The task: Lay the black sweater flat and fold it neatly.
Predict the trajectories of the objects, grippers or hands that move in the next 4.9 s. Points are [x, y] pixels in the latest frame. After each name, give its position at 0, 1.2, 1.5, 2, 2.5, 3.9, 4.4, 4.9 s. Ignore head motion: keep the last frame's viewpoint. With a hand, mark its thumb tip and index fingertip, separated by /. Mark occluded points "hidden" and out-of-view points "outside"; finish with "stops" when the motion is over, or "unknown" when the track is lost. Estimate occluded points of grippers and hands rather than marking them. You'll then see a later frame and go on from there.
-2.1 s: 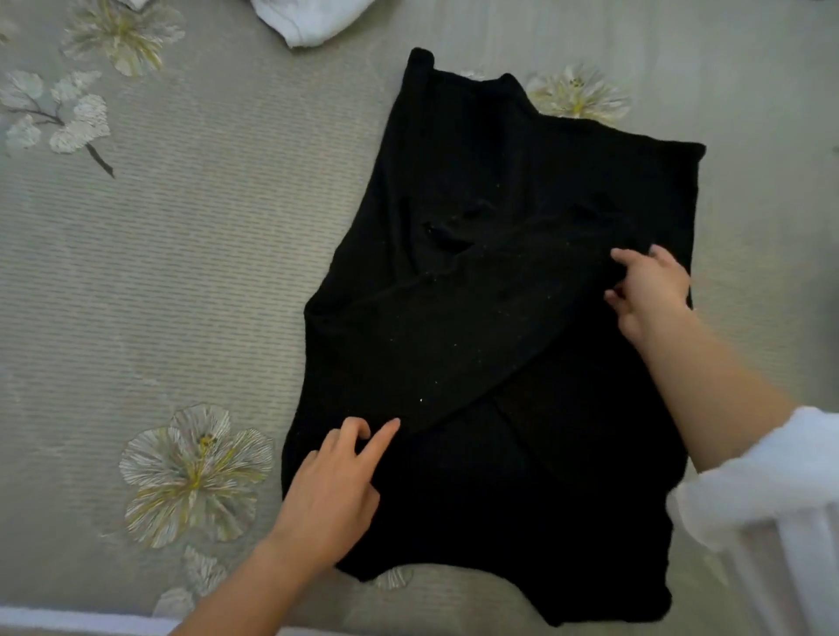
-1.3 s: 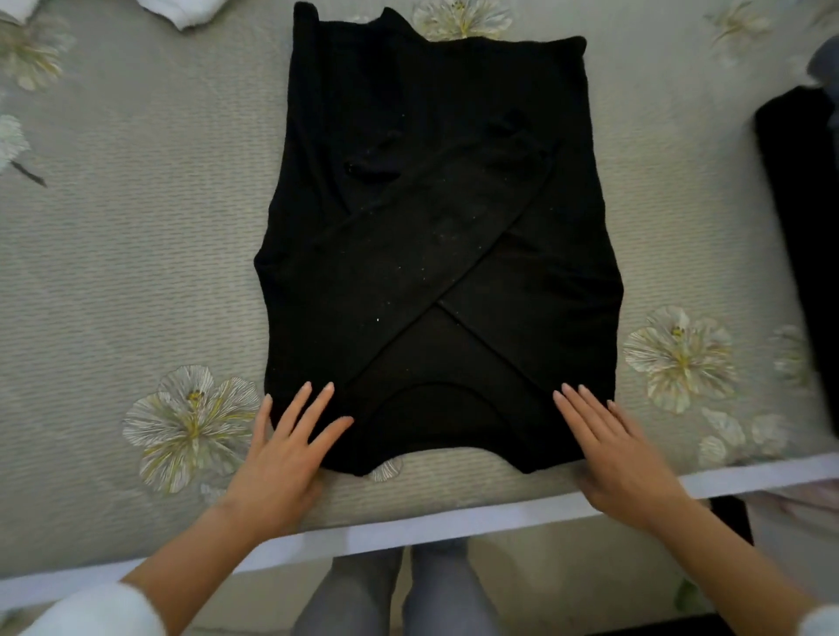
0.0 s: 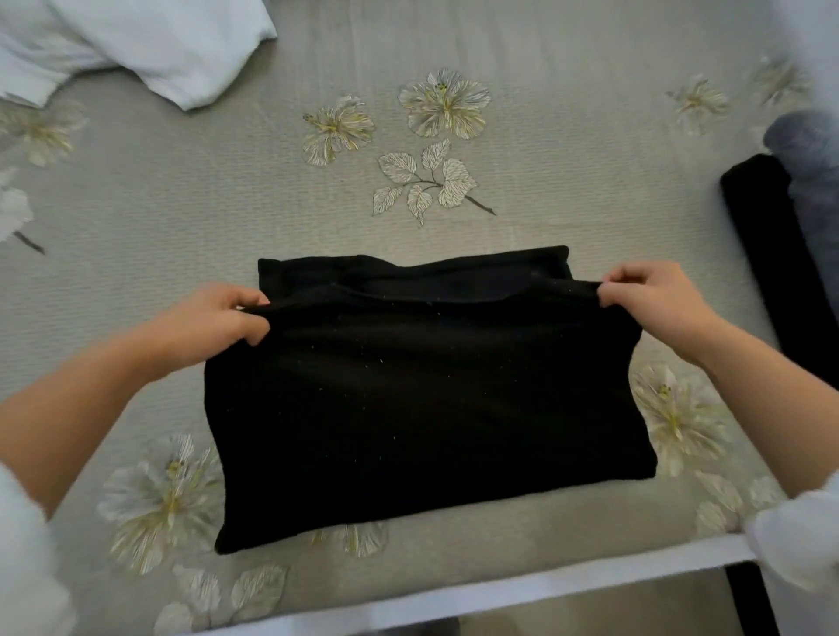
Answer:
black sweater: [430, 400] [426, 353] [426, 347] [416, 363] [316, 382] [303, 433] [305, 446] [684, 458]
left hand: [264, 343]/[270, 339] [371, 364]/[357, 320] [484, 400]/[457, 351] [570, 429]/[571, 377] [374, 445]/[357, 412] [262, 449]/[227, 422] [257, 505]/[253, 490] [474, 405]/[441, 357]
right hand: [598, 299]/[598, 304] [476, 337]/[485, 296] [590, 306]/[596, 288] [544, 294]/[543, 294] [355, 232]/[368, 238] [373, 350]/[365, 316] [388, 367]/[399, 355] [838, 431]/[801, 389]

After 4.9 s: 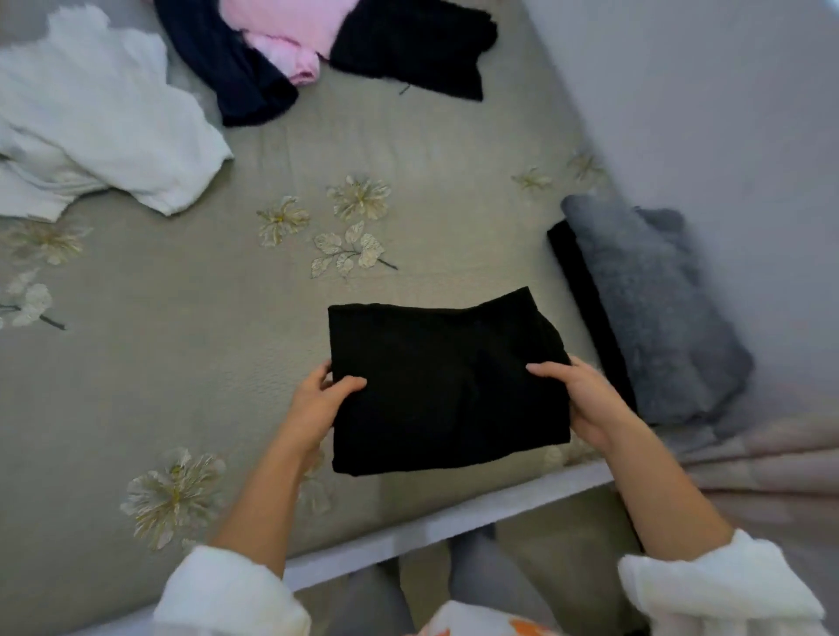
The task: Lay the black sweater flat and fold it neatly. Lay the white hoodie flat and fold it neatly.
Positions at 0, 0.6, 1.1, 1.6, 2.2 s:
black sweater: [446, 384] [763, 328] [790, 250] [722, 265] [724, 273]
left hand: [364, 380]/[351, 359] [671, 270]/[685, 247] [738, 177]/[753, 160] [658, 276]/[654, 250] [538, 333]/[522, 316]
right hand: [526, 369]/[525, 354] [823, 375]/[792, 365] [775, 330]/[768, 330] [674, 343]/[683, 319] [594, 330]/[600, 312]

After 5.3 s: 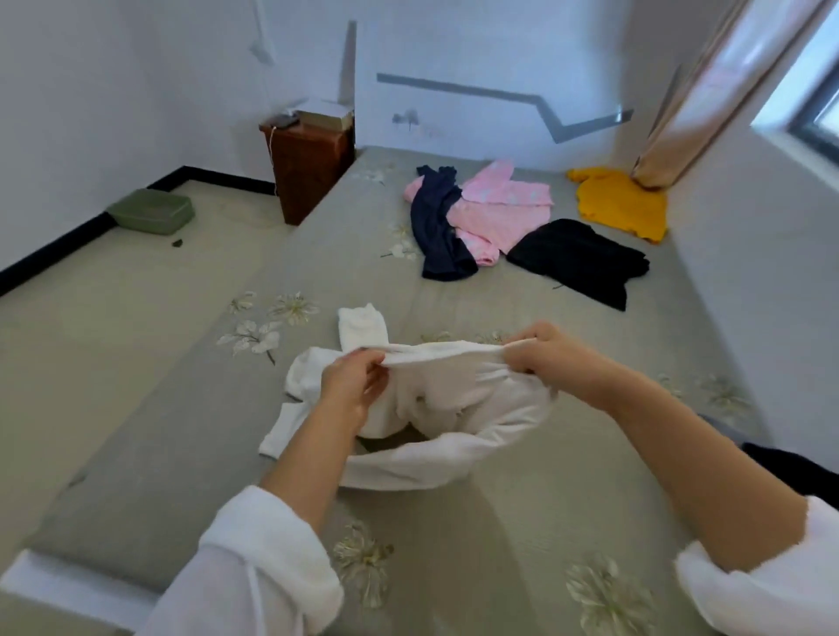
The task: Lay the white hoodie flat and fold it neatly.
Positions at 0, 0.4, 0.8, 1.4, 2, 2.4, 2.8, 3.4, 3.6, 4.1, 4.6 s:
white hoodie (printed sweatshirt): [426, 409] [573, 421] [575, 433] [607, 361] [650, 376] [647, 380] [587, 383] [510, 328] [521, 239] [471, 249] [432, 386]
left hand: [382, 357]/[379, 351] [462, 188]/[470, 171] [616, 182]/[602, 151] [496, 339]/[467, 302] [499, 298]/[505, 319] [533, 303]/[551, 312] [455, 143]/[481, 169] [354, 140]/[357, 160] [386, 92]/[402, 87] [323, 274]/[337, 265] [295, 474]/[302, 465]
right hand: [507, 368]/[531, 364] [728, 248]/[777, 254] [632, 289]/[614, 202] [669, 183]/[657, 123] [773, 194]/[788, 122] [799, 197]/[780, 136] [816, 291]/[784, 262] [720, 245]/[725, 255] [757, 182]/[746, 193] [681, 339]/[667, 331] [573, 536]/[556, 526]

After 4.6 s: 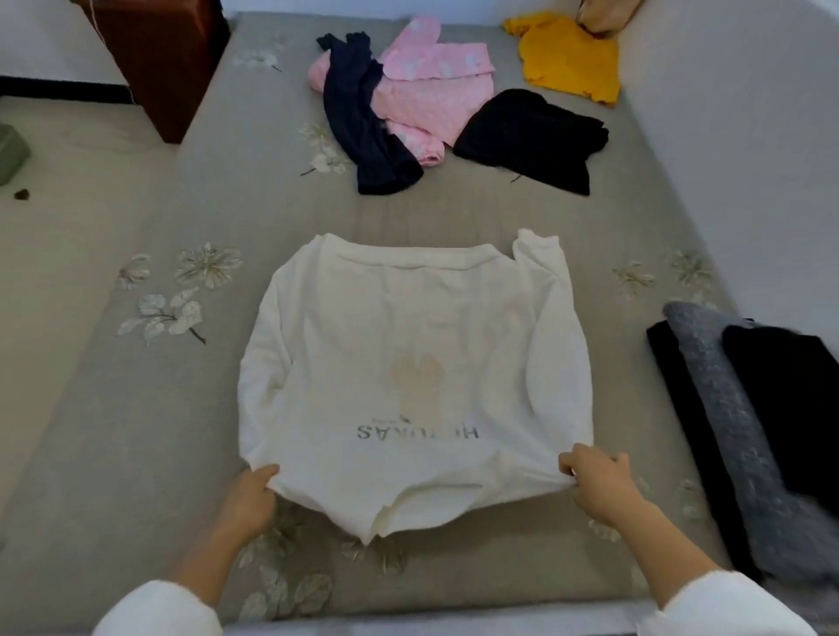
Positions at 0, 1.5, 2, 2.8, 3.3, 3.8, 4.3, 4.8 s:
white hoodie (printed sweatshirt): [419, 380] [439, 381] [450, 382] [407, 391] [411, 384] [415, 374] [418, 352] [422, 342]
left hand: [270, 488]/[275, 470] [515, 488]/[462, 429] [516, 485]/[463, 424] [552, 553]/[562, 556] [399, 389]/[391, 387] [334, 334]/[326, 335] [433, 325]/[419, 310] [433, 327]/[418, 312]
right hand: [587, 477]/[572, 476] [647, 406]/[661, 411] [646, 386]/[659, 396] [490, 436]/[471, 411] [483, 442]/[479, 394] [479, 402]/[476, 376] [510, 300]/[514, 291] [525, 249]/[526, 249]

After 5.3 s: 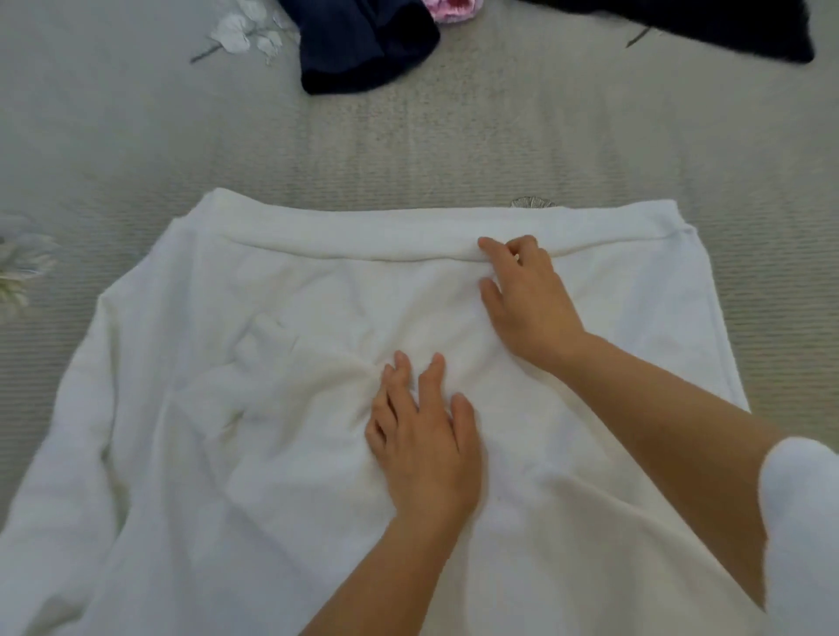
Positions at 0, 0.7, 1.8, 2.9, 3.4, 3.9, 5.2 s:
white hoodie (printed sweatshirt): [413, 452] [403, 392] [324, 478] [332, 575] outside [410, 591] outside
left hand: [459, 397]/[441, 361] [273, 168]/[272, 175] [32, 319]/[31, 345] outside outside outside/[263, 629] outside
right hand: [484, 272]/[485, 233] [485, 192]/[483, 183] [206, 431]/[207, 360] outside/[112, 594] [336, 604]/[311, 605] [450, 501]/[557, 487] outside

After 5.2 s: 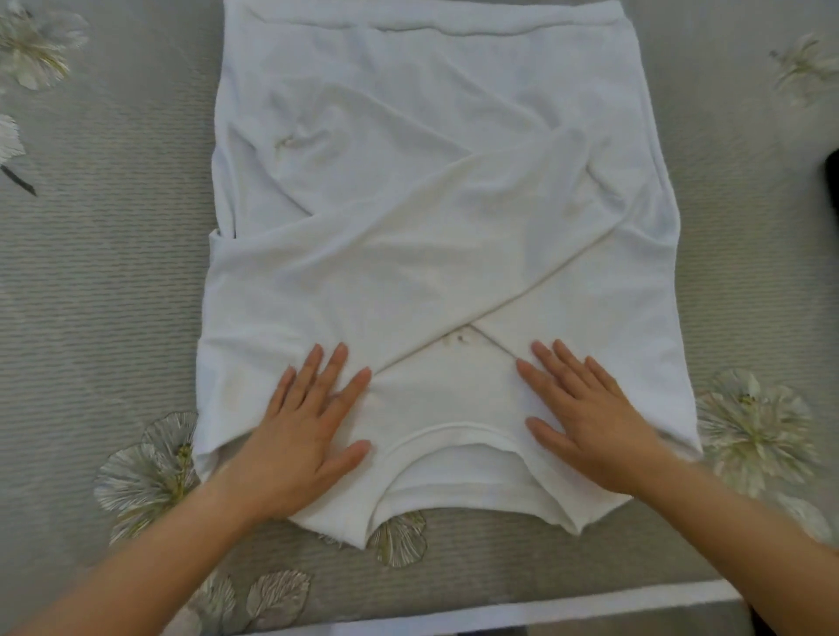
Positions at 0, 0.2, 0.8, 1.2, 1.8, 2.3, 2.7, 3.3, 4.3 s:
white hoodie (printed sweatshirt): [446, 262] [451, 263] [466, 281] [516, 483] [490, 378] [479, 339] [477, 333] [489, 328] [465, 333]
left hand: [371, 440]/[370, 366] [338, 546]/[374, 436] [338, 439]/[346, 432] outside [335, 301]/[348, 314] [417, 285]/[417, 244] [428, 292]/[417, 248] [426, 388]/[384, 348] [523, 351]/[519, 331]
right hand: [530, 416]/[522, 356] [593, 516]/[560, 422] [637, 418]/[607, 407] outside [707, 294]/[705, 286] [566, 278]/[578, 238] [548, 288]/[560, 240] [651, 392]/[653, 343] [639, 283]/[593, 282]

